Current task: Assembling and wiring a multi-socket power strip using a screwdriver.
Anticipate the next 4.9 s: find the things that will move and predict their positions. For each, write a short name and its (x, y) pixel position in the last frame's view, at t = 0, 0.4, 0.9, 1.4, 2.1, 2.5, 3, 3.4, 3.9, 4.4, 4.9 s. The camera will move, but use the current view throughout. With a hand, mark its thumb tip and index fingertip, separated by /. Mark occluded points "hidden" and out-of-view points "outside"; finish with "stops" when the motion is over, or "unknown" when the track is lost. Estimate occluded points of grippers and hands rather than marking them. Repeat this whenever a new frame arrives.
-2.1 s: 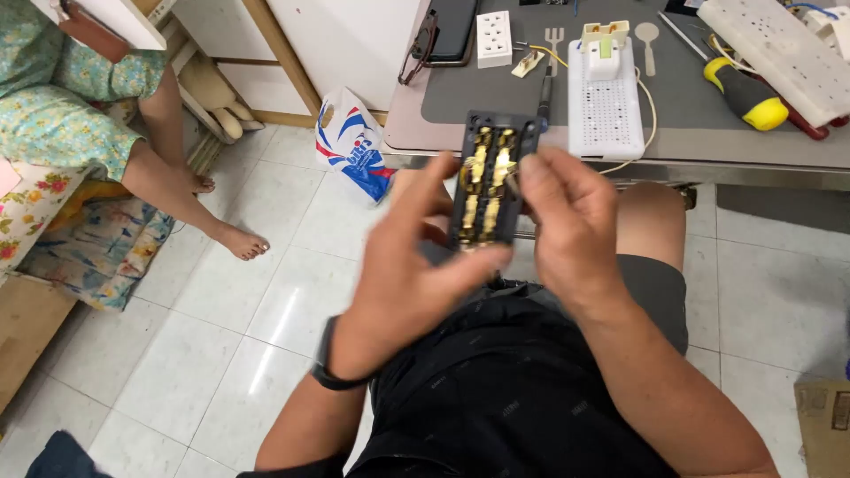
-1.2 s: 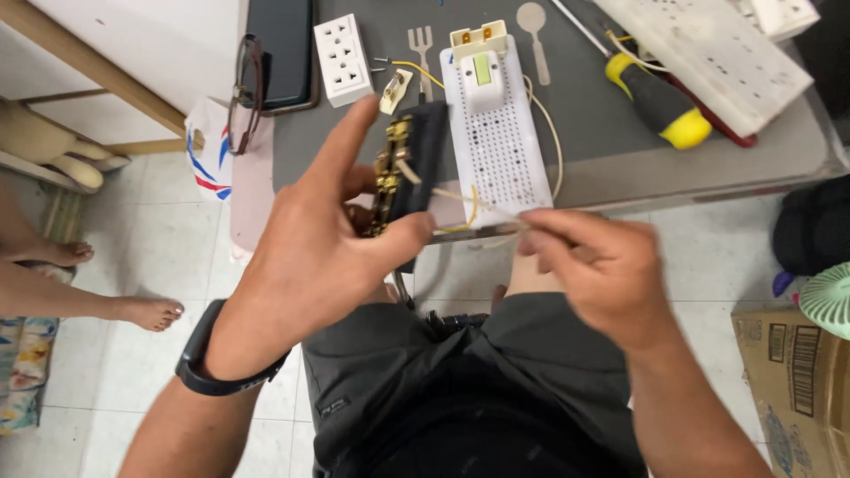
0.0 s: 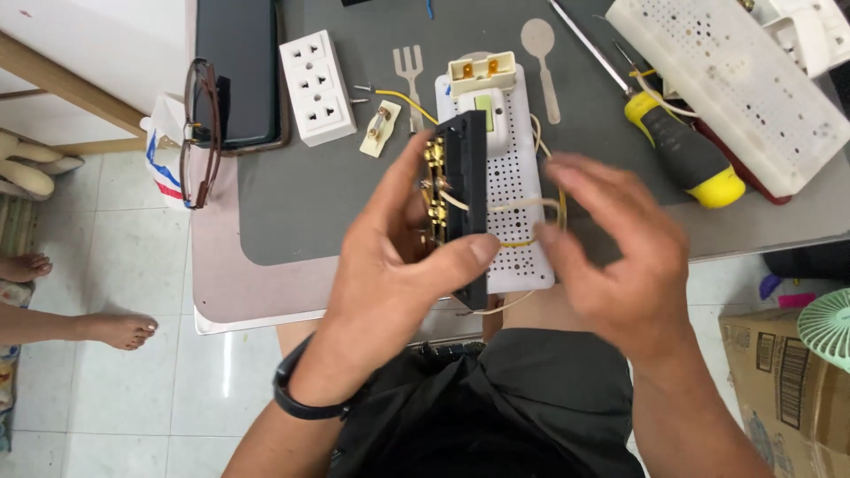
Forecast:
black socket base with brass contacts and wires: (458, 206) (497, 216) (598, 258) (639, 274) (628, 214) (614, 177) (619, 176) (612, 165) (515, 168) (505, 178) (529, 185)
left hand: (488, 241)/(428, 129) (533, 279)/(424, 149) (497, 291)/(523, 207) (486, 336)/(490, 311) (480, 322)/(482, 317) (472, 221)/(472, 232) (494, 221)/(485, 240) (489, 254)/(494, 201) (506, 263)/(462, 300) (487, 235)/(457, 255) (488, 237)/(456, 263)
right hand: (545, 221)/(553, 169) (557, 287)/(525, 221) (633, 273)/(545, 263) (674, 280)/(646, 247) (657, 209)/(615, 181) (642, 161)/(604, 129) (646, 170)/(607, 145) (636, 159)/(595, 147) (530, 156)/(550, 190) (517, 157)/(547, 199) (540, 161)/(590, 201)

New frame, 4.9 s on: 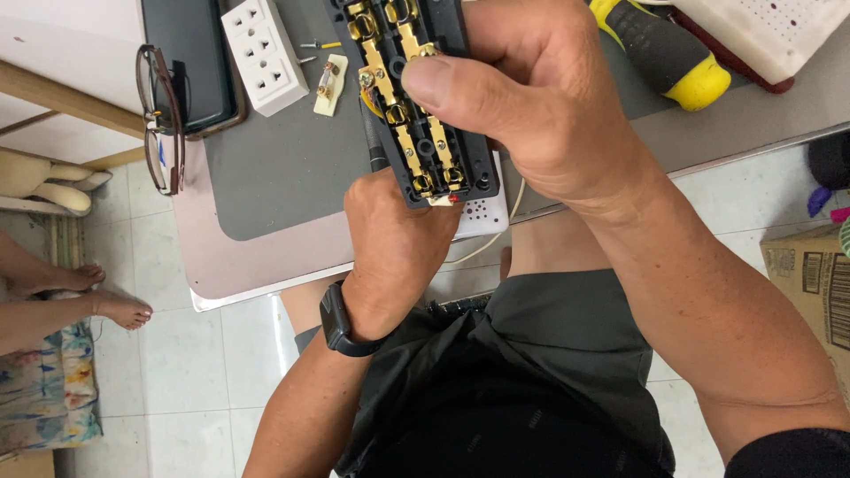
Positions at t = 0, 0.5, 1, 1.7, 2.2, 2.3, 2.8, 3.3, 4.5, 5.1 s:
black socket base with brass contacts and wires: (417, 101) (432, 96) (434, 99) (513, 87) (442, 63) (411, 58) (375, 86) (449, 76) outside outside
white perforated mounting board with switch and fuse holder: (483, 216) (483, 216) (483, 216) (432, 126) (413, 129) (402, 137) (400, 165) (392, 147) (483, 50) (473, 19)
left hand: (448, 180)/(413, 210) (457, 172)/(416, 213) (433, 217)/(435, 243) (511, 232)/(381, 158) (460, 236)/(349, 153) (455, 230)/(337, 154) (455, 233)/(307, 177) (449, 240)/(323, 181) (450, 160)/outside (456, 82)/(469, 131)
right hand: (417, 70)/(493, 109) (431, 63)/(514, 110) (432, 79)/(471, 128) (529, 56)/(504, 27) (449, 34)/(432, 30) (416, 8)/(405, 22) (370, 57)/(364, 53) (463, 70)/(454, 16) outside outside

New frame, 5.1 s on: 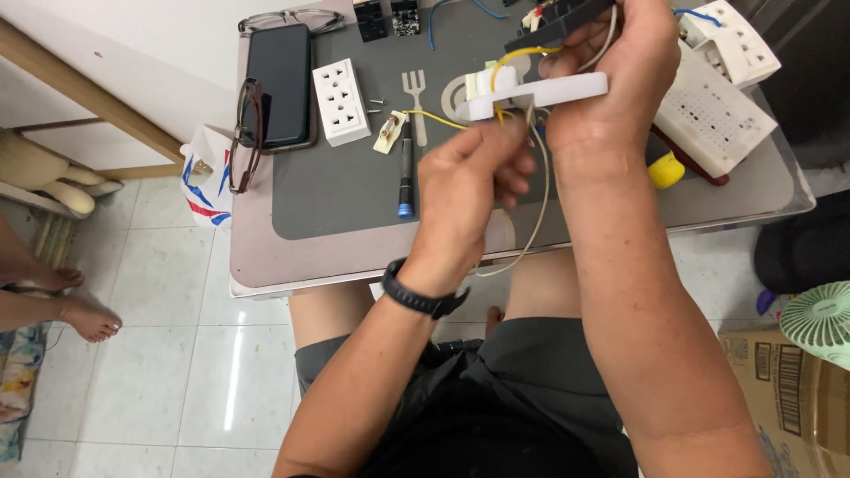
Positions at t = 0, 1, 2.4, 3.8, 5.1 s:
black socket base with brass contacts and wires: (564, 19) (515, 86) (476, 88) (501, 192) (469, 201)
white perforated mounting board with switch and fuse holder: (529, 93) (517, 173) (502, 141) (490, 177) (481, 170)
left hand: (520, 125)/(521, 160) (534, 225)/(518, 104) (511, 205)/(454, 99) (494, 288)/(467, 201) (483, 223)/(444, 195)
right hand: outside/(592, 19) (525, 76)/(574, 118) (481, 201)/(465, 205) (463, 286)/(469, 296) (463, 274)/(453, 300)

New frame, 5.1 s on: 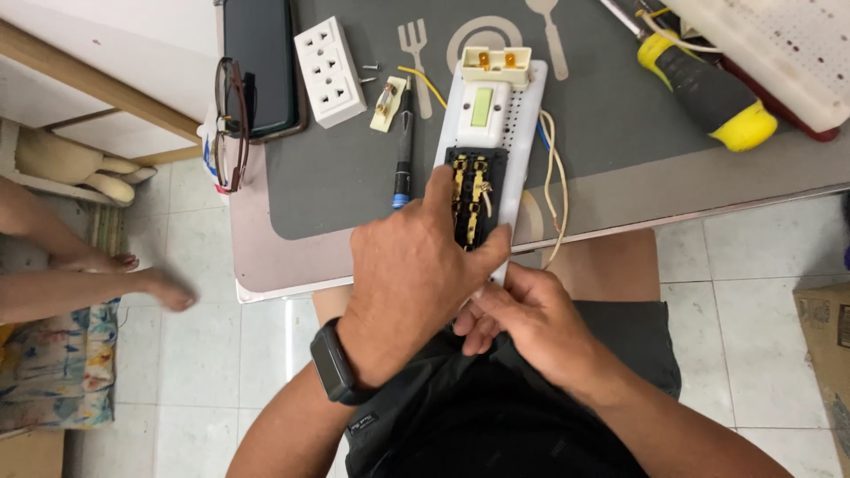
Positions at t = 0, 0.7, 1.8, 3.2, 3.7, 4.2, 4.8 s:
black socket base with brass contacts and wires: (474, 199) (496, 201) (499, 183) (508, 195) (504, 187) (505, 189) (507, 172)
white perforated mounting board with switch and fuse holder: (489, 157) (503, 151) (509, 140) (501, 143) (505, 149) (505, 149) (501, 129)
left hand: (493, 226)/(444, 194) (502, 204)/(477, 161) (496, 247)/(517, 135) (498, 235)/(499, 191) (469, 220)/(482, 182) (484, 239)/(491, 182) (476, 209)/(471, 185)
right hand: (475, 283)/(465, 310) (561, 259)/(523, 293) (567, 252)/(556, 249) (542, 243)/(567, 198) (551, 253)/(584, 220) (553, 256)/(581, 228) (553, 149)/(569, 113)

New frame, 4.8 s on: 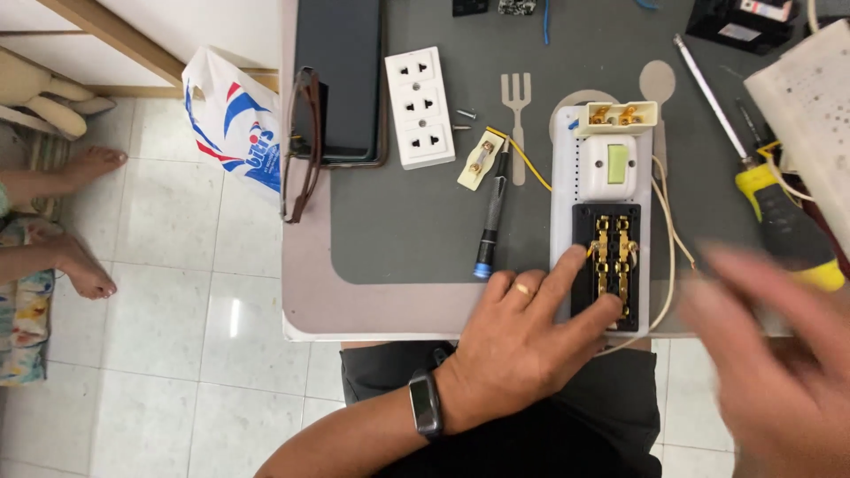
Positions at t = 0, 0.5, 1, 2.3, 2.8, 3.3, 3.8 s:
small silver screw: (466, 114) (466, 111) hidden (633, 326) stops
left hand: (604, 322)/(608, 301) (597, 351)/(596, 317) (603, 346)/(609, 313) (616, 338)/(618, 309) (614, 335)/(630, 302) (617, 333)/(625, 301) (618, 331)/(622, 301)
right hand: (693, 282)/(717, 252) (482, 104)/(477, 111) (672, 153)/(651, 180) (633, 323)/(641, 321) (644, 323)/(649, 315) (646, 327)/(653, 337) (648, 331)/(649, 322)

